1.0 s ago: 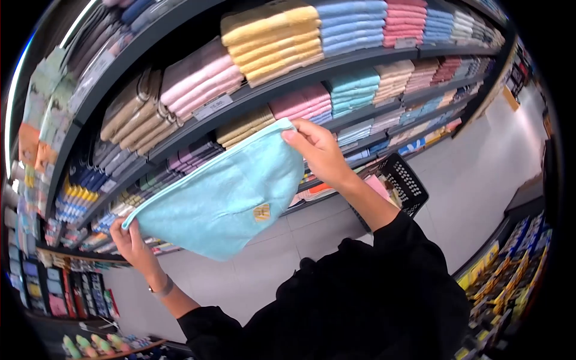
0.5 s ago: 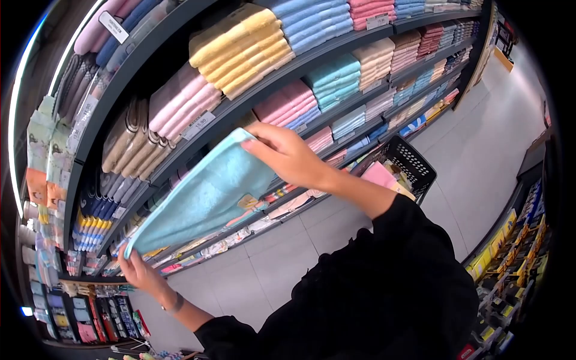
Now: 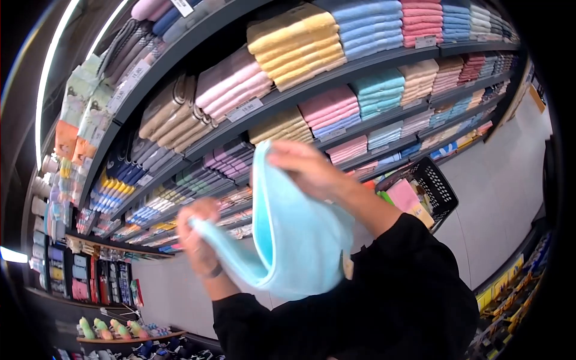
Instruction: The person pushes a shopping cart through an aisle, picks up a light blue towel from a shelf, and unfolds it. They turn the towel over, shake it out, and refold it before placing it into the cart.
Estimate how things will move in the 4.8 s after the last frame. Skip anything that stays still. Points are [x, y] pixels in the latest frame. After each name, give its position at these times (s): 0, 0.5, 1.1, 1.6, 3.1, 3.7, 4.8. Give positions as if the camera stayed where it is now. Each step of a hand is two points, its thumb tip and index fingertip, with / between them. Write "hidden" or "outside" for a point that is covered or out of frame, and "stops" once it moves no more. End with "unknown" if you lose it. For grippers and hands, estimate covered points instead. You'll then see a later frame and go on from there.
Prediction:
light blue towel: [290, 236] [287, 222] [280, 189] [277, 190] [282, 221] [310, 236] [299, 204]
left hand: [196, 228]/[199, 224] [254, 203]/[254, 201] [251, 216]/[240, 189] [233, 200]/[228, 192] [264, 194]/[259, 193] [272, 219]/[276, 221] [277, 221]/[270, 213]
right hand: [274, 159]/[261, 160] [266, 194]/[257, 198] [281, 154]/[276, 153] [294, 160]/[292, 154] [305, 238]/[301, 229] [317, 213]/[311, 217] [328, 190]/[326, 184]

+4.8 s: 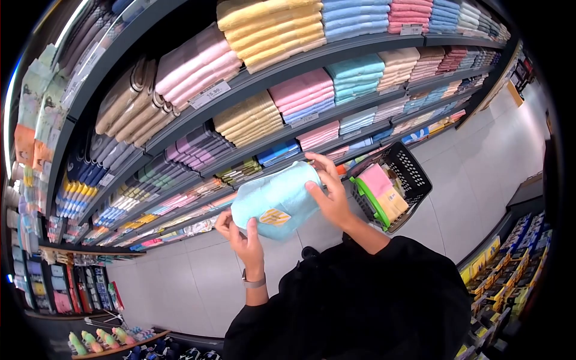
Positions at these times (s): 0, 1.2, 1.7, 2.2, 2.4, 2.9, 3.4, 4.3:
light blue towel: [275, 200] [303, 219] [336, 194] [346, 208] [345, 211] [359, 225] [399, 242] [402, 167]
left hand: [252, 219]/[243, 210] [261, 202]/[274, 191] [297, 202]/[297, 196] [309, 198]/[306, 193] [309, 200]/[295, 187] [345, 227]/[352, 208] [391, 239]/[394, 228] [398, 164]/[396, 160]
right hand: [309, 184]/[306, 176] [302, 184]/[308, 187] [358, 171]/[354, 172] [361, 206]/[355, 193] [363, 209]/[360, 196] [374, 233]/[376, 221] [408, 248]/[406, 229] [428, 246]/[426, 248]

